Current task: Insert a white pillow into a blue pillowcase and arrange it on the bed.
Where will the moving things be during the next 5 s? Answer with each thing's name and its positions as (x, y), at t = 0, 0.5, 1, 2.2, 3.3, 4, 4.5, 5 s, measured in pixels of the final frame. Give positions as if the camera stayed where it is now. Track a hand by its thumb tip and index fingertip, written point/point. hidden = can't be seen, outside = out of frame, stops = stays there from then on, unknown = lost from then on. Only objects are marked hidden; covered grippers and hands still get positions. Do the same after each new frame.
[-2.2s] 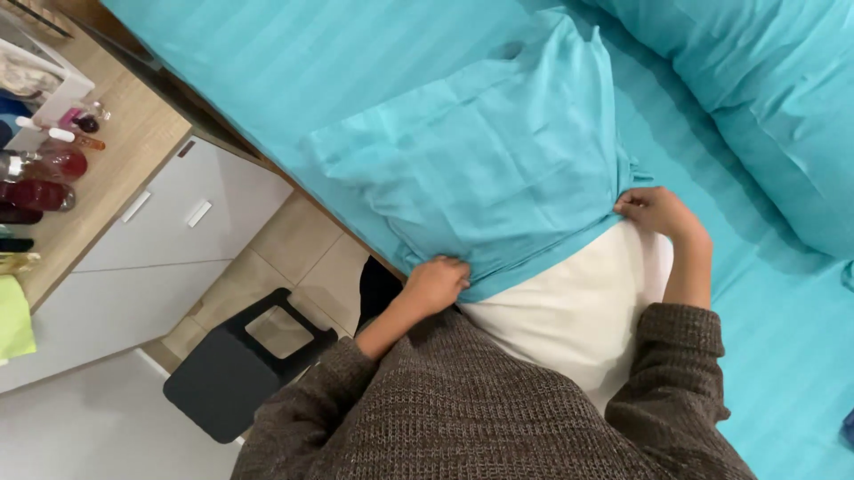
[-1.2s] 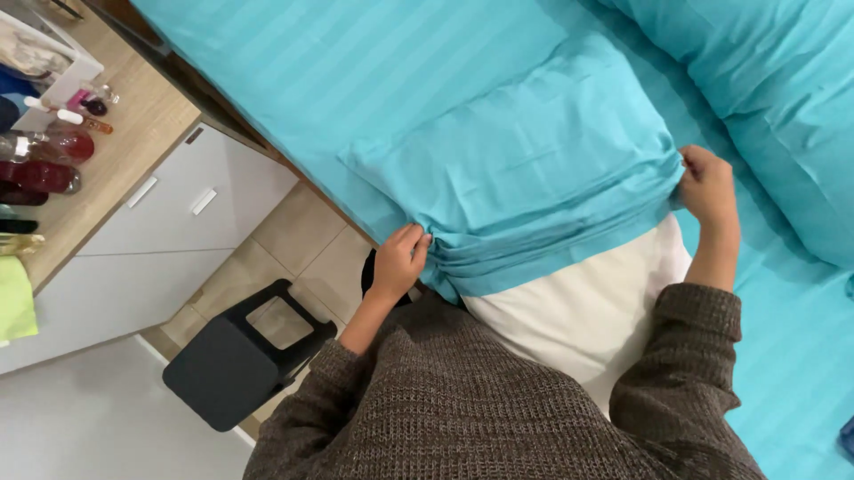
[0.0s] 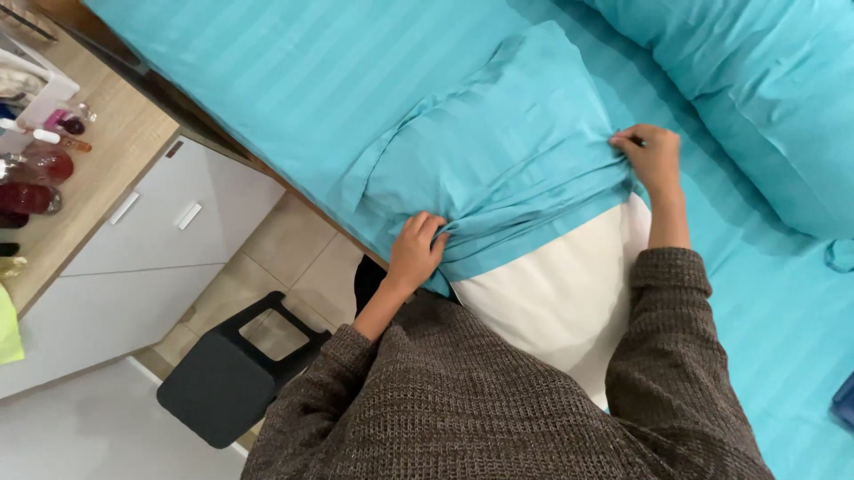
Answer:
white pillow: (554, 287) (563, 287) (561, 295) (559, 302) (529, 249) (533, 127) (538, 155) (547, 161)
blue striped pillowcase: (494, 160) (507, 161) (506, 163) (504, 185) (452, 143) (410, 26) (430, 53) (442, 70)
left hand: (446, 234)/(441, 224) (442, 233)/(446, 225) (437, 269)/(444, 263) (430, 255)/(408, 239) (401, 111)/(367, 86) (349, 48)/(317, 18) (359, 136)/(381, 100) (385, 99)/(383, 86)
right hand: (611, 141)/(619, 136) (631, 194)/(631, 192) (620, 189)/(619, 189) (620, 152)/(621, 142) (580, 284)/(608, 297) (568, 183)/(576, 189) (420, 185)/(439, 187) (482, 203)/(483, 204)

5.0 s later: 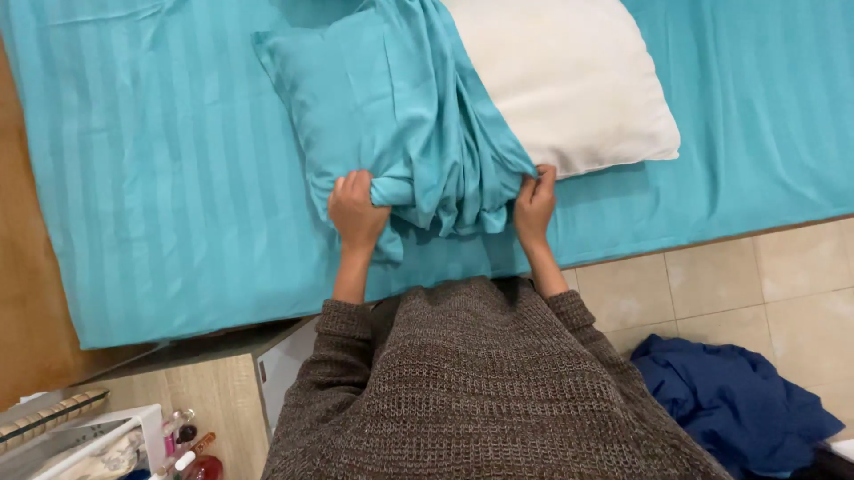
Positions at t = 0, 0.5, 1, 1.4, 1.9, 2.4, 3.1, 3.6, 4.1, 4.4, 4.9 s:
white pillow: (554, 87) (607, 52) (629, 11) (620, 34) outside outside outside outside (630, 135) (615, 26) (629, 28)
blue striped pillowcase: (394, 120) (455, 141) (468, 112) (458, 128) (488, 103) (510, 53) (544, 45) (489, 43) (491, 56) (493, 157) (485, 155)
left hand: (382, 192)/(372, 187) (420, 233)/(410, 216) (384, 64)/(371, 53) (400, 17)/(391, 38) (380, 3)/(366, 30) (433, 64)/(412, 81) (401, 30)/(378, 59) (363, 95)/(313, 80) (340, 121)/(336, 122) (325, 205)/(317, 213) (378, 176)/(341, 156)
right hand: (531, 173)/(533, 172) (653, 148)/(660, 151) (596, 80)/(618, 68) (514, 15)/(528, 20) outside (684, 21)/(698, 14) outside (672, 72)/(698, 65) (678, 89)/(662, 98) (696, 177)/(690, 183) (668, 222)/(656, 223)

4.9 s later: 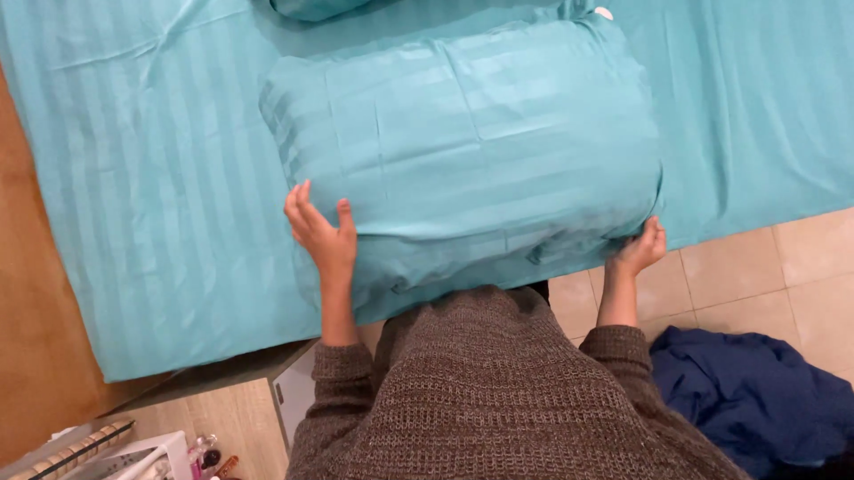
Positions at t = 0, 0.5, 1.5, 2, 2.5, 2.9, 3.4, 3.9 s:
white pillow: (603, 13) hidden hidden (620, 101) (558, 139) (551, 94) (561, 104) (559, 86)
blue striped pillowcase: (467, 160) (512, 164) (513, 162) (423, 141) (408, 200) (418, 196) (422, 199) (428, 192)
left hand: (345, 199)/(305, 183) (392, 179)/(368, 146) (353, 158)/(324, 144) (182, 224)/(214, 198) (271, 236)/(263, 225) (327, 211)/(309, 187) (348, 204)/(328, 179) (349, 202)/(329, 176)
right hand: (663, 215)/(651, 217) (743, 182)/(745, 188) unknown

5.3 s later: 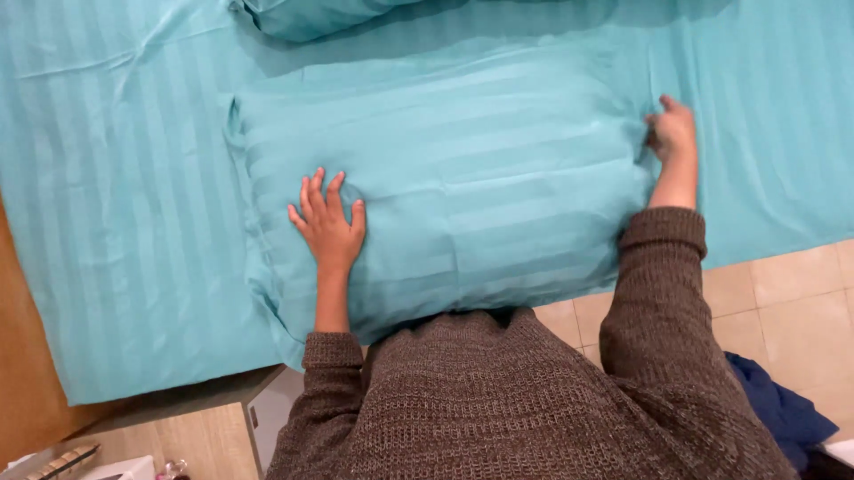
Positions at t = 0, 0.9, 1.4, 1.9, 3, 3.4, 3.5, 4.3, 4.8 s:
white pillow: hidden hidden hidden hidden (445, 212) (430, 171) (403, 217) (365, 237) (333, 254)
blue striped pillowcase: (440, 193) (445, 190) (447, 194) (417, 198) (284, 234) (300, 213) (306, 220) (318, 247) (300, 233)
left hand: (359, 204)/(339, 178) (435, 216)/(424, 184) (536, 270)/(531, 219) (433, 231)/(417, 194) (290, 325)/(296, 304) (363, 316)/(324, 306) (361, 335)/(324, 318) (370, 307)/(375, 293) (292, 295)/(294, 282)
right hand: (650, 109)/(664, 86) (670, 236)/(673, 247) (572, 188)/(588, 165) (586, 108)/(598, 102) (431, 270)/(419, 264) (426, 194)/(441, 160) (426, 169)/(447, 132) (438, 200)/(437, 192) (397, 297)/(379, 285)

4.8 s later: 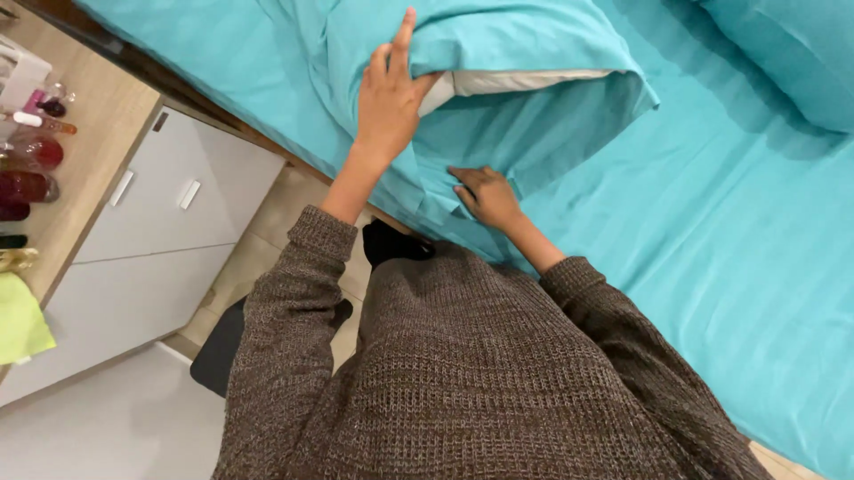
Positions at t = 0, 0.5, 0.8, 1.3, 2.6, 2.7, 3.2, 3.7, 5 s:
white pillow: (500, 83) (496, 98) (493, 108) (505, 121) (429, 165) (431, 164) (504, 143) stops
blue striped pillowcase: (474, 47) (470, 48) (466, 52) (477, 59) (458, 79) (462, 78) (460, 75) (452, 73) (444, 64)
left hand: (425, 82)/(438, 74) (422, 103)/(439, 97) (424, 116)/(447, 105) (453, 113)/(468, 102) (416, 166)/(426, 160) (418, 161)/(425, 157) (398, 168)/(415, 147) (389, 155)/(406, 147) (397, 142)/(416, 119)
right hand: (454, 190)/(450, 166) (430, 159)/(423, 123) (424, 169)/(431, 155) (426, 204)/(434, 197) (429, 204)/(411, 189) (428, 207)/(406, 193) (442, 177)/(441, 157) (431, 143)/(434, 129) (431, 151)/(425, 132)

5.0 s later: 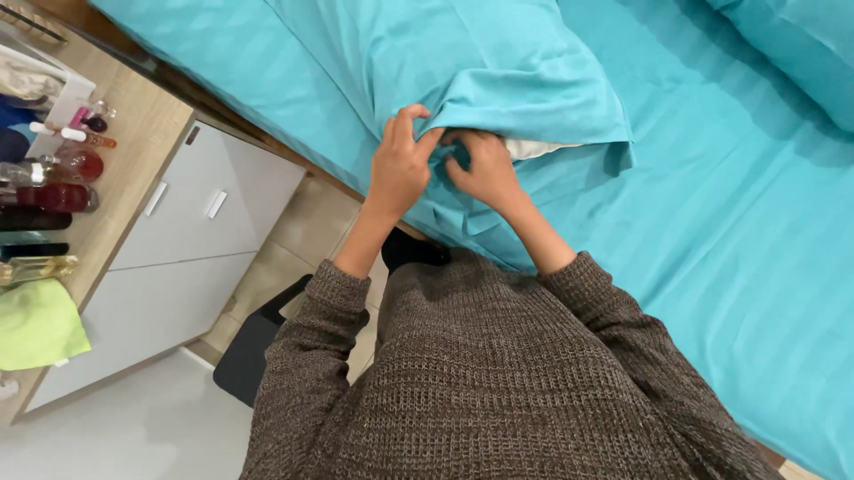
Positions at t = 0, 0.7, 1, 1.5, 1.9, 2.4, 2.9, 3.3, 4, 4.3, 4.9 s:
white pillow: (531, 148) (484, 152) (494, 156) (502, 171) (507, 176) (523, 194) (526, 199) hidden hidden hidden (467, 152)
blue striped pillowcase: (467, 73) (468, 78) (473, 79) (462, 86) (456, 92) (439, 102) (434, 105) (431, 95) (454, 110) (466, 121) (477, 99)
left hand: (422, 148)/(441, 126) (430, 159)/(418, 143) (438, 170)/(431, 155) (479, 180)/(479, 165) (469, 171)/(454, 160) (514, 184)/(526, 181) (507, 195)/(526, 195) (526, 169)/(531, 166) (460, 193)/(474, 159) (420, 142)/(427, 140) (456, 171)/(441, 147)
right hand: (454, 157)/(449, 139) (480, 184)/(493, 169) (533, 181)/(537, 164) (514, 188)/(523, 183) (525, 220)/(529, 207) (514, 225)/(518, 213) (558, 228)/(551, 207) (542, 182)/(532, 165) (571, 166)/(575, 117) (575, 123)/(581, 110) (587, 117)/(567, 98)

